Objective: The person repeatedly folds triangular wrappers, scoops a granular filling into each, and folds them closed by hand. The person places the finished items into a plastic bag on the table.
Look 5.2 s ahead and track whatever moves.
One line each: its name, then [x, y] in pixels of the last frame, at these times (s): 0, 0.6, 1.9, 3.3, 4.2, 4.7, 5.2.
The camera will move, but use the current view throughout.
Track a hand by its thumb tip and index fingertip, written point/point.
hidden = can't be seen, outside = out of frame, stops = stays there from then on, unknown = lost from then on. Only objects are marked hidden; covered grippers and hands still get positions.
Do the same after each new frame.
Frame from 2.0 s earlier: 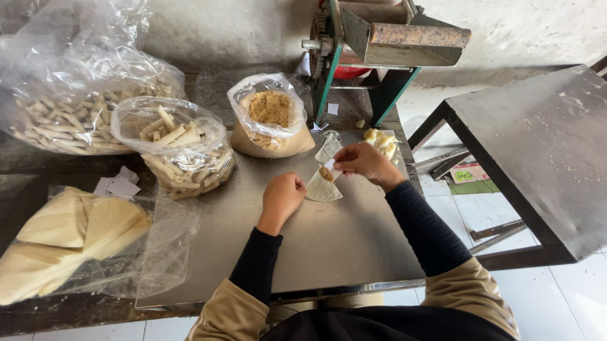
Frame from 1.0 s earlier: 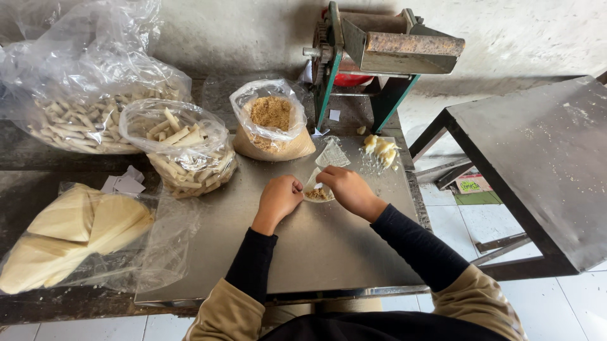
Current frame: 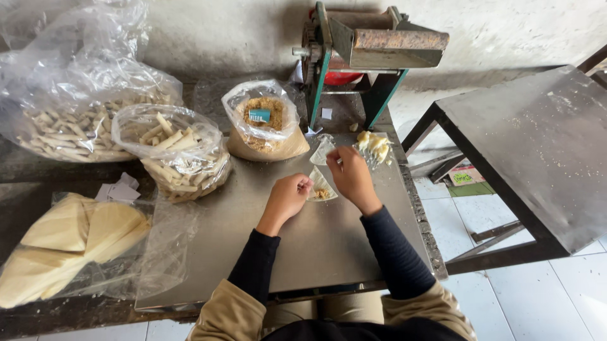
left hand: [308, 186]/[310, 182] [316, 192]/[313, 183] [312, 189]/[313, 185] [312, 203]/[310, 195] [315, 201]/[311, 192] [311, 190]/[309, 187] [310, 190]/[313, 189]
right hand: [328, 159]/[330, 157] [332, 196]/[337, 192] [325, 190]/[323, 185] [321, 195]/[317, 191] [319, 196]/[317, 192] [317, 190]/[317, 188] [325, 189]/[322, 186]

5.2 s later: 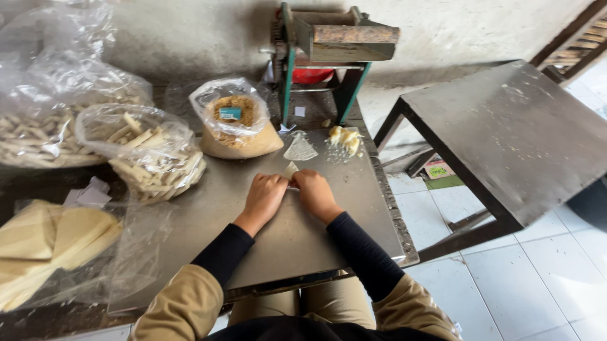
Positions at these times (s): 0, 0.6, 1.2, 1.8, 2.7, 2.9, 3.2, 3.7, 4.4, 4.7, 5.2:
thin triangular pastry wrapper: [290, 174] [286, 178] [287, 179] [287, 183] [288, 181] [284, 180] [281, 181] [285, 172] [126, 120] hidden hidden
left hand: [282, 187]/[285, 186] [284, 188]/[281, 186] [284, 188]/[282, 186] [285, 183]/[281, 181] [285, 184]/[281, 180] [281, 180]/[278, 180] [275, 170]/[274, 168] [285, 174]/[279, 170] [139, 123]/[116, 134] [130, 117]/[134, 115] [263, 152]/[268, 146]
right hand: [297, 185]/[294, 183] [287, 187]/[292, 184] [291, 190]/[291, 186] [290, 186]/[293, 180] [292, 183]/[291, 178] [290, 178]/[291, 176] [300, 184]/[285, 174] [307, 169]/[291, 150] [310, 157]/[307, 146] [311, 156]/[307, 146] [313, 152]/[311, 142]

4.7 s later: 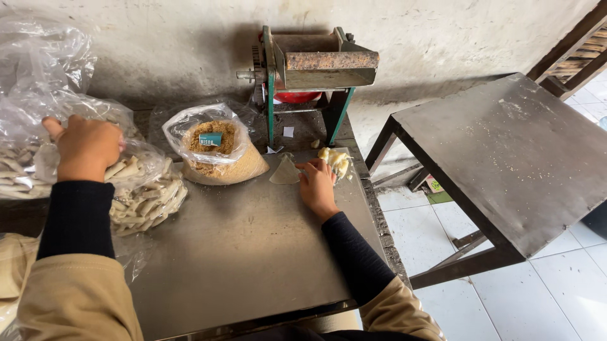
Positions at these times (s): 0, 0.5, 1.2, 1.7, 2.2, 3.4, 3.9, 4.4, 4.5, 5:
small teal and white paper scoop: [210, 139] [210, 139] [210, 139] [210, 139] [210, 139] hidden [217, 128] [233, 126] [242, 130] [285, 202]
thin triangular pastry wrapper: [285, 171] [285, 171] [287, 156] [285, 137] [284, 166] [275, 205] stops
left hand: [113, 145]/[118, 142] [245, 179]/[250, 173] [274, 153]/[272, 150] [275, 132]/[277, 133] [276, 175]/[276, 176] [264, 209]/[261, 207] [264, 211]/[260, 207] stops
right hand: [301, 176]/[298, 165] [304, 172]/[301, 162] [300, 159]/[303, 157] [292, 128]/[293, 129] [296, 174]/[297, 169] [201, 136]/[193, 133] [213, 118]/[211, 117] [232, 122]/[233, 119] [244, 125]/[244, 123] [284, 193]/[284, 190]

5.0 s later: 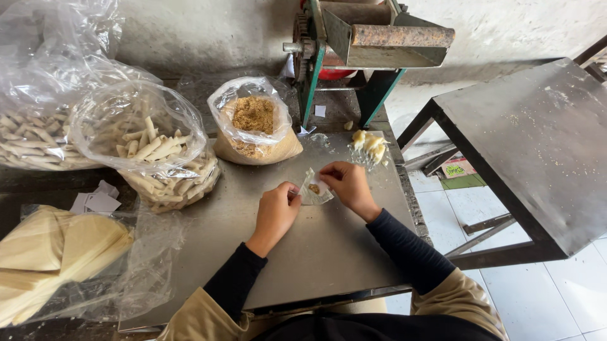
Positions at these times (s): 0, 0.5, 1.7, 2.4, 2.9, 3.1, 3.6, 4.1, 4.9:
small teal and white paper scoop: [321, 185] [321, 186] [249, 122] stops
thin triangular pastry wrapper: [313, 190] [313, 190] [318, 184] [318, 181] [315, 181] stops
left hand: [300, 197]/[297, 190] [301, 196]/[299, 191] [309, 187]/[307, 185] [312, 191]/[308, 184] [313, 193]/[309, 182] [316, 202]/[314, 191] [314, 191]/[309, 191] [312, 191]/[307, 187] [309, 183]/[306, 184]
right hand: [323, 176]/[322, 173] [326, 186]/[321, 179] [332, 197]/[339, 192] [327, 194]/[328, 185] [323, 197]/[319, 191] [324, 195]/[320, 189] [318, 192]/[317, 187] [318, 189]/[318, 184] [321, 181]/[320, 180]

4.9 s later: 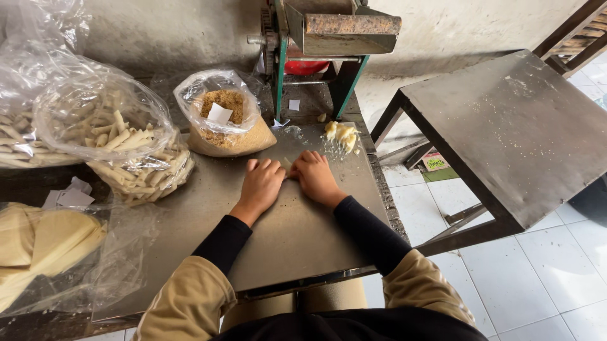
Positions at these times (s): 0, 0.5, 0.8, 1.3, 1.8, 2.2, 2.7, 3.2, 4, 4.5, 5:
thin triangular pastry wrapper: [287, 169] [287, 174] [285, 170] [290, 179] [289, 174] [287, 170] [169, 125] [97, 93] hidden hidden hidden
clear plastic bag of triangular wrappers: [49, 254] [49, 254] [49, 254] [49, 254] [49, 254] [49, 254] [49, 254] [49, 254] [35, 248] [33, 250] [14, 243]
left hand: [283, 175]/[280, 177] [287, 177]/[280, 176] [284, 167]/[278, 169] [283, 175]/[277, 175] [287, 173]/[279, 171] [282, 172]/[277, 173] [157, 119]/[180, 119] [98, 93]/[81, 98] [105, 262]/[82, 264] [55, 276]/[46, 279] [13, 301]/outside
right hand: [295, 173]/[294, 172] [290, 177]/[292, 172] [287, 168]/[293, 164] [294, 177]/[298, 173] [289, 149]/[297, 146] [296, 152]/[302, 152] [297, 162]/[301, 159] [299, 163]/[302, 161] [155, 249]/[136, 253] [135, 260]/[106, 272] [70, 240]/[33, 248]

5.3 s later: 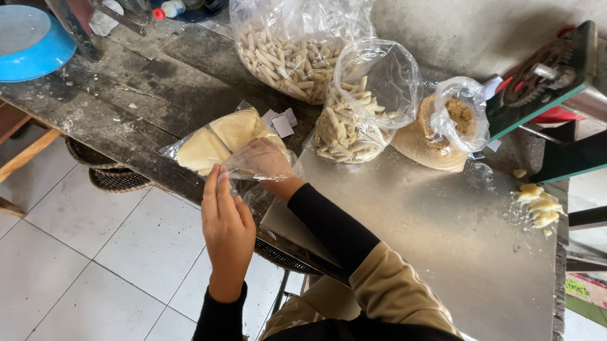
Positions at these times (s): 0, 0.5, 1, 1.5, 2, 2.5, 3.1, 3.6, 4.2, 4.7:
clear plastic bag of triangular wrappers: [230, 147] [232, 147] [227, 150] [215, 153] [227, 161] stops
small stack of triangular wrappers: hidden hidden hidden [394, 263] [457, 231] [446, 210] [436, 212] stops
thin triangular pastry wrapper: hidden hidden hidden hidden hidden hidden hidden [487, 178] [478, 185] [478, 190]
left hand: [235, 196]/[222, 170] [234, 191]/[221, 167] [244, 194]/[236, 166] [296, 190]/[297, 147] [455, 246]/[444, 208] [417, 171]/[456, 199] [438, 221]/[441, 209] [435, 216]/[440, 207] [434, 204]/[441, 202] [412, 175]/[446, 204]
right hand: [241, 168]/[232, 162] [247, 162]/[238, 156] [263, 168]/[262, 154] [422, 238]/[406, 234] [484, 215]/[471, 207] [445, 236]/[450, 217] [442, 219]/[445, 212] [491, 191]/[486, 178] [469, 200]/[466, 187] [433, 233]/[432, 218]

